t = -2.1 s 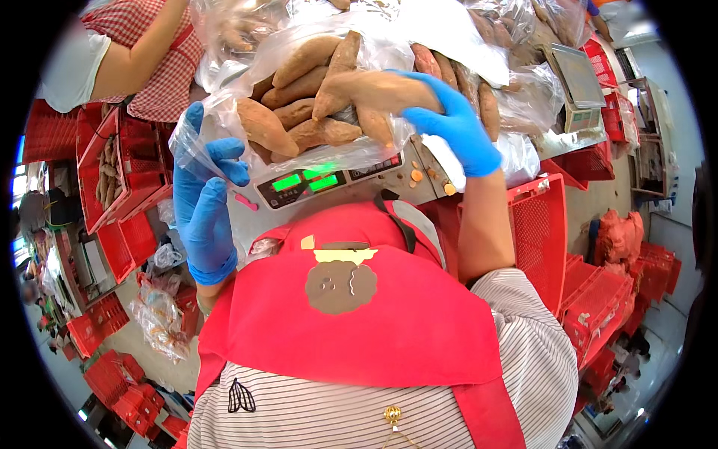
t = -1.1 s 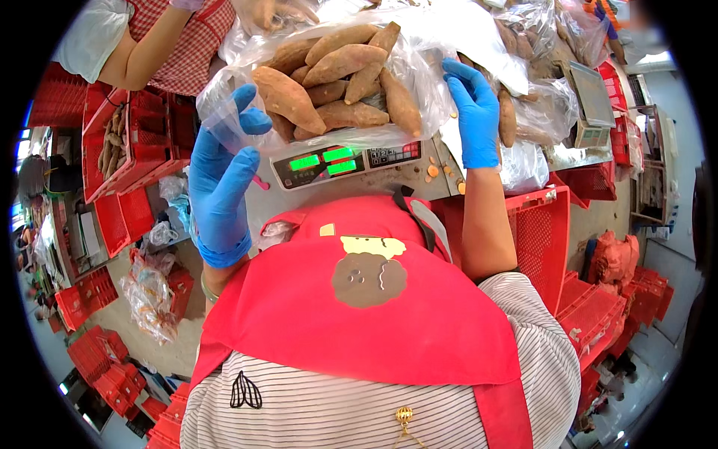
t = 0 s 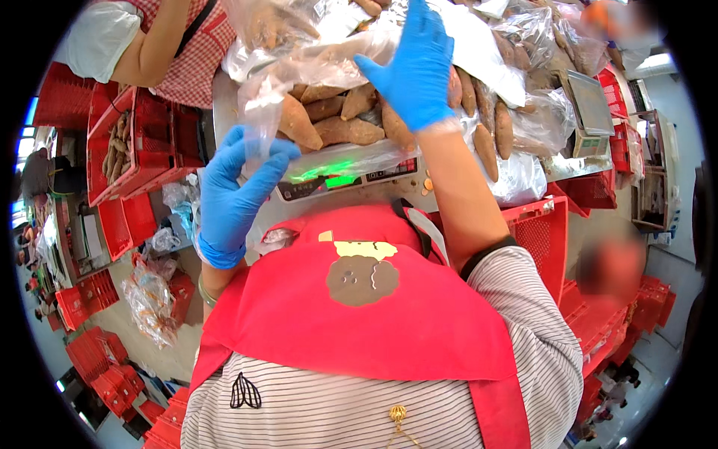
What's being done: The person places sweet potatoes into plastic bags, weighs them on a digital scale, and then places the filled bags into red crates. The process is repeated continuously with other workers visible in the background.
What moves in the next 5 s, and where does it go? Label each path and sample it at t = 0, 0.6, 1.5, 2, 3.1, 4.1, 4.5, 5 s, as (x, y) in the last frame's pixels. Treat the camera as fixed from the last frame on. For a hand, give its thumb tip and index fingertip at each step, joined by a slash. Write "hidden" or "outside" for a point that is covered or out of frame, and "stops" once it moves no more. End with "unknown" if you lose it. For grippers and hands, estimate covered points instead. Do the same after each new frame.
clear plastic bag of sweet potatoes: (334, 101) (338, 95) (312, 87) (321, 92) (317, 102) (257, 116) (264, 89) (341, 105)
left hand: (279, 165)/(283, 152) (253, 185)/(263, 144) (217, 89)/(233, 45) (331, 102)/(340, 89) (283, 56)/(302, 58) (312, 105)/(325, 84) (330, 105)/(342, 97) (279, 70)/(287, 64)
right hand: (370, 46)/outside (372, 52)/(391, 1) (393, 31)/(385, 49) (347, 80)/(341, 74) (381, 117)/(386, 132) (331, 96)/(326, 53) (341, 100)/(334, 80) (380, 155)/(373, 154)

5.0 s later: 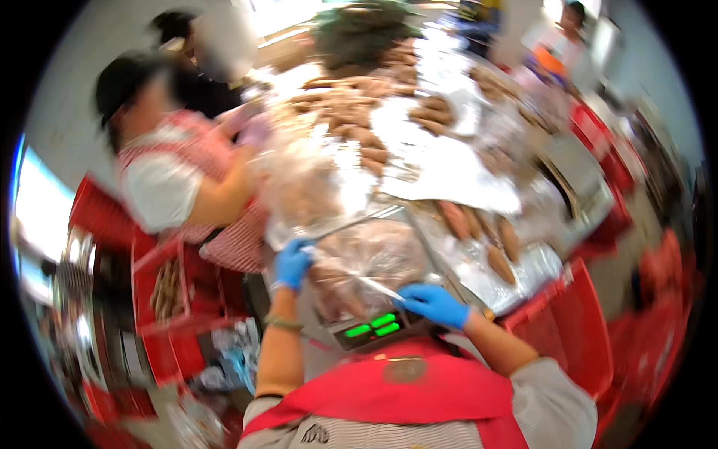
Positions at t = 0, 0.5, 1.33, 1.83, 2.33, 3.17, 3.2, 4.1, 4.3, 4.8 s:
clear plastic bag of sweet potatoes: (365, 272) (332, 275) (572, 338) (533, 327) (530, 322) (530, 322) (530, 322) (530, 322) (530, 322) hidden
clear plastic bag of sweet potatoes: (501, 140) (501, 140) (501, 140) (501, 140) (501, 140) (477, 142) (477, 142) (518, 180) (485, 252) (377, 276)
left hand: (307, 251)/(312, 243) (247, 256)/(242, 243) (471, 266)/(476, 228) (444, 294)/(451, 262) (385, 308)/(381, 278) (317, 307)/(315, 293) (318, 307)/(317, 295) (441, 284)/(432, 256) (454, 289)/(435, 256) (343, 280)/(341, 257)
right hand: (405, 304)/(400, 304) (321, 264)/(326, 254) (561, 336)/(563, 338) (540, 311)/(542, 308) (524, 189)/(541, 176) (486, 109)/(504, 105) (486, 108)/(504, 104) (554, 25)/(554, 37) (533, 26)/(536, 43) (289, 186)/(275, 227)

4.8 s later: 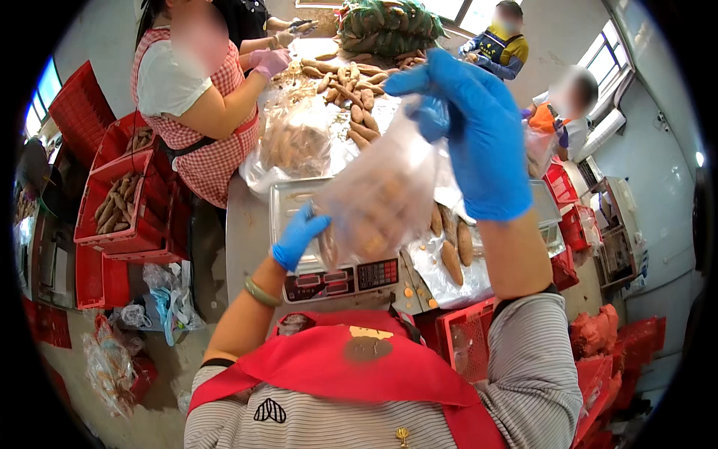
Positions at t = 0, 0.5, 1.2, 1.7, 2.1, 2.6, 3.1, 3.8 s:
clear plastic bag of sweet potatoes: (372, 213) (316, 227) (334, 209) (344, 208) (344, 208) (344, 208) (331, 217) (341, 184)
left hand: (328, 218)/(330, 199) (264, 199)/(273, 181) (292, 214)/(295, 202) (288, 195)/(280, 187) (346, 233)/(334, 202) (311, 185)/(300, 177) (309, 184)/(300, 186) (253, 204)/(267, 207)
right hand: (443, 57)/(404, 78) (283, 200)/(272, 198) (388, 165)/(396, 140) (371, 156)/(399, 127) (379, 169)/(388, 153) (395, 159)/(392, 155) (343, 168)/(350, 168) (427, 202)/(410, 199)

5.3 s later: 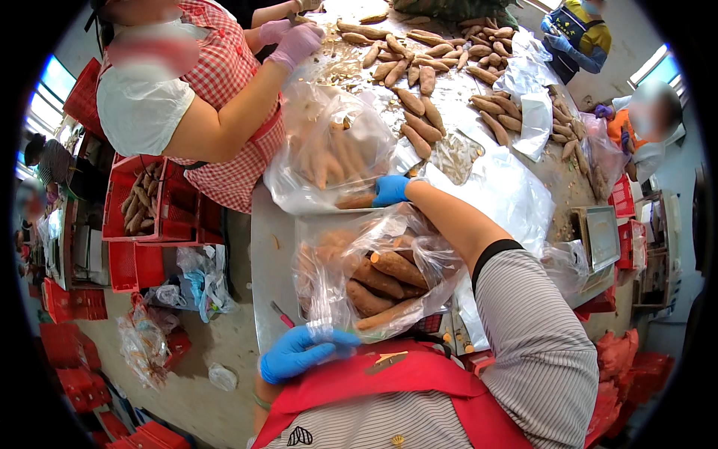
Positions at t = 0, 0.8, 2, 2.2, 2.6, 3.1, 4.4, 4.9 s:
clear plastic bag of sweet potatoes: (376, 275) (380, 310) (390, 329) (389, 330) (383, 308) (402, 338) (370, 269) (379, 275)
long thin sweet potato: (359, 202) (553, 178) hidden hidden hidden hidden hidden hidden
left hand: (332, 351)/(353, 341) (272, 333)/(261, 292) (316, 315)/(298, 279) (317, 318)/(292, 277) (324, 311)/(301, 282) (292, 303)/(308, 271) (317, 208)/(326, 210) (327, 183)/(343, 185)
right hand: (374, 202)/(379, 194) (571, 206)/(572, 183) (470, 270)/(481, 246) (467, 271)/(482, 242) (414, 234)/(454, 192) (503, 269)/(491, 262) (410, 318)/(412, 314) (411, 307)/(418, 309)

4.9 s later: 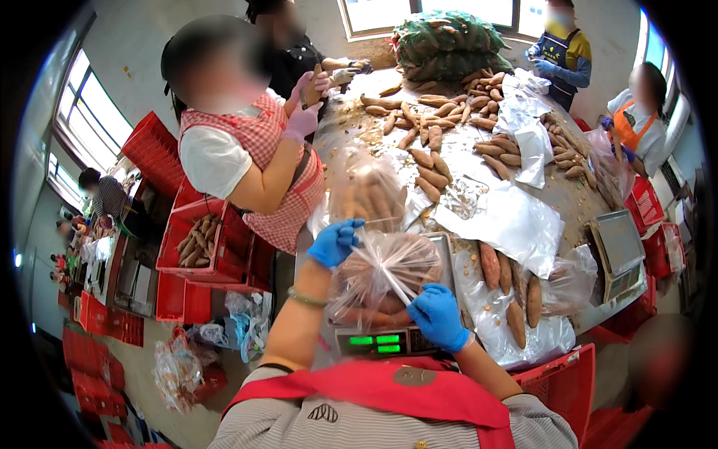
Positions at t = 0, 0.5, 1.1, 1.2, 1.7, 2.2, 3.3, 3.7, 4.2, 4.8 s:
clear plastic bag of sweet potatoes: (385, 281) (381, 284) (381, 281) (384, 284) (386, 280) (395, 301) (535, 402) stops
plump brown sweet potato: (534, 301) (534, 301) (534, 301) (534, 301) (534, 301) (534, 301) (534, 301) (534, 301) (532, 292) (549, 310)
left hand: (349, 220)/(360, 221) (345, 238)/(359, 231) (351, 237)/(355, 233) (352, 244)/(358, 239) (339, 235)/(347, 231) (373, 245)/(390, 231) (467, 331)/(480, 331) (436, 346)/(449, 343) (375, 343)/(384, 338) (421, 332)/(432, 328)
right hand: (412, 307)/(419, 309) (423, 292)/(409, 289) (389, 292)/(393, 291) (393, 316)/(404, 316) (415, 304)/(417, 285) (383, 277)/(384, 273) (549, 397)/(550, 397) (570, 324)/(573, 319) (521, 295)/(535, 289) (576, 260)/(602, 252)

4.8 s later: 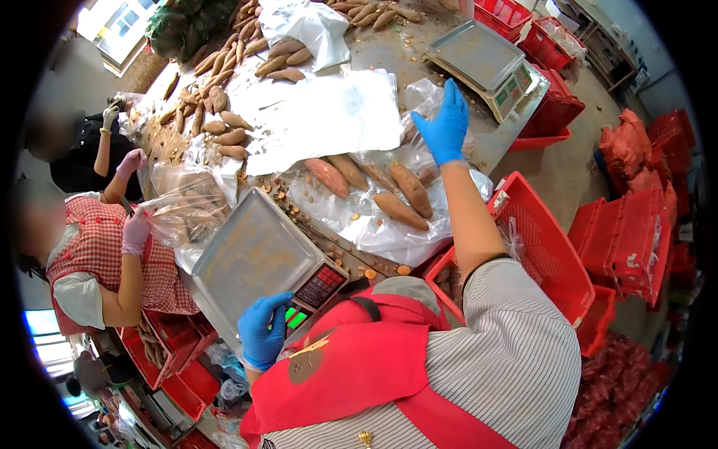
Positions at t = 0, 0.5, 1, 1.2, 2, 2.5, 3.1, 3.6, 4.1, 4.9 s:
clear plastic bag with a few sweet potatoes: (426, 129) (415, 129) (425, 202) (371, 266) (373, 154) (368, 158) stops
clear plastic bag of reddish sweet potatoes: outside outside outside outside outside (352, 85) (360, 79) (350, 89) (265, 230) (260, 244)
left hand: (282, 307)/(287, 298) (293, 314)/(297, 304) (303, 291)/(270, 244) (322, 274)/(285, 216) (266, 317)/(262, 301) (238, 338)/(239, 330) (249, 327)/(252, 319) (285, 321)/(278, 291) (262, 314)/(275, 299) (210, 319)/(197, 305)
right hand: (423, 106)/(451, 80) (457, 54)/(447, 47) outside unknown

